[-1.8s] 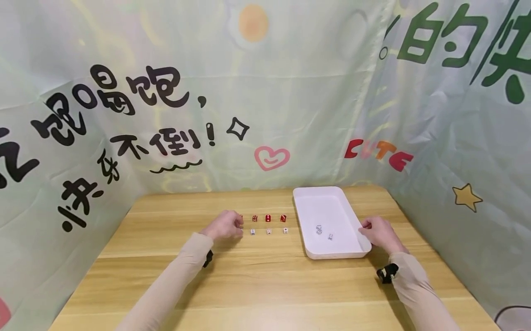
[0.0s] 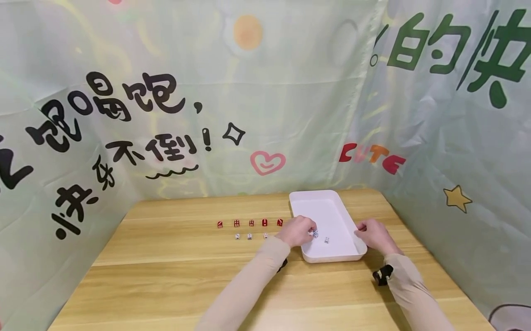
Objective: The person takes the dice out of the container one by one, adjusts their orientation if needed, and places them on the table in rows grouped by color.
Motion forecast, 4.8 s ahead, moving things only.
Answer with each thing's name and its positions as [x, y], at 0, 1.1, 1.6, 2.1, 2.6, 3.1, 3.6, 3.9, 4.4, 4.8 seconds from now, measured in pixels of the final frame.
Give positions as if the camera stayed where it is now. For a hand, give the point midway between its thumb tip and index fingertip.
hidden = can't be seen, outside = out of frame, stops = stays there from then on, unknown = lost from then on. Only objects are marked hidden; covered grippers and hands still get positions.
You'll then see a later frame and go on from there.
white die: [315, 235] [315, 236] [313, 228] [297, 223] [269, 219] [248, 221] [230, 233] [226, 236] stops
left hand: [318, 236] [320, 238] [315, 232] [302, 228] [275, 224] [254, 224] [235, 238] [231, 240] stops

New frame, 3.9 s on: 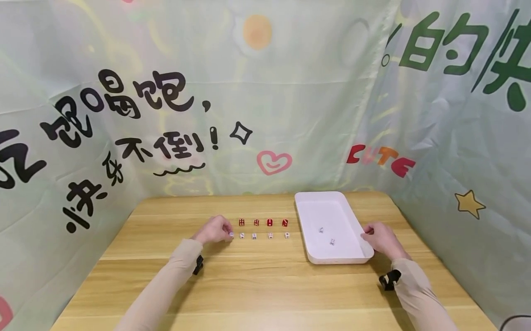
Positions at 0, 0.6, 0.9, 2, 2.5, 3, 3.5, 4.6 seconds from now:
left hand: [236, 239] [232, 240] [232, 241] [242, 229] [262, 225] [283, 226] [303, 227] [325, 233]

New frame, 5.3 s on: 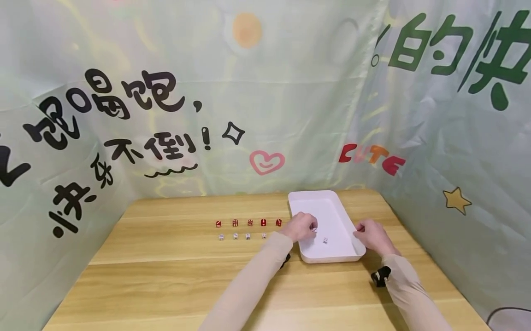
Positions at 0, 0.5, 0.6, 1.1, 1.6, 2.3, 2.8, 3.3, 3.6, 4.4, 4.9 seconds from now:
white die: [314, 230] [308, 224] [306, 223] [289, 224] [266, 223] [239, 222] [220, 228] [210, 235] stops
left hand: [319, 233] [314, 228] [312, 227] [294, 229] [271, 228] [243, 228] [224, 233] [213, 241] stops

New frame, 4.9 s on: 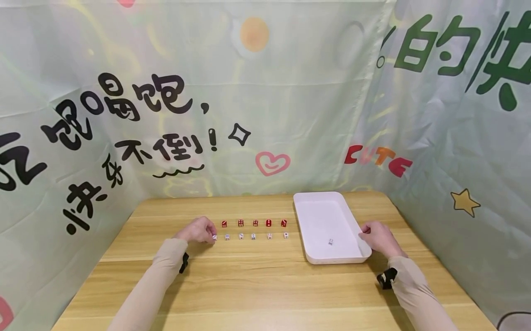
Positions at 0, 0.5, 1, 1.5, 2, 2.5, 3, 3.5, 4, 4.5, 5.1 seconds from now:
white die: [330, 242] [330, 242] [330, 242] [330, 242] [330, 242] [330, 242] [330, 242] [330, 240] [328, 240] [327, 233] [312, 227]
left hand: [218, 242] [223, 232] [245, 224] [272, 220] [296, 225] [323, 234] [335, 244] [335, 248] [332, 244] [333, 238] [318, 232]

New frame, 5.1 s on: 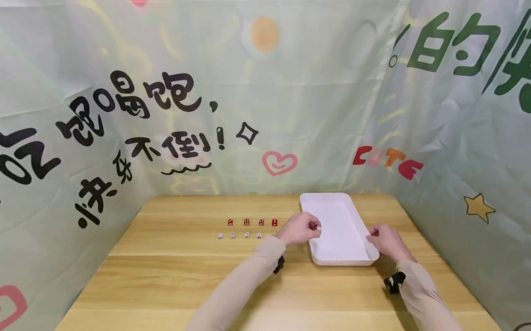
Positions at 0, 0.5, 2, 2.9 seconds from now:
white die: [319, 228] [299, 226] [246, 221] [220, 225]
left hand: [325, 233] [306, 231] [250, 226] [225, 230]

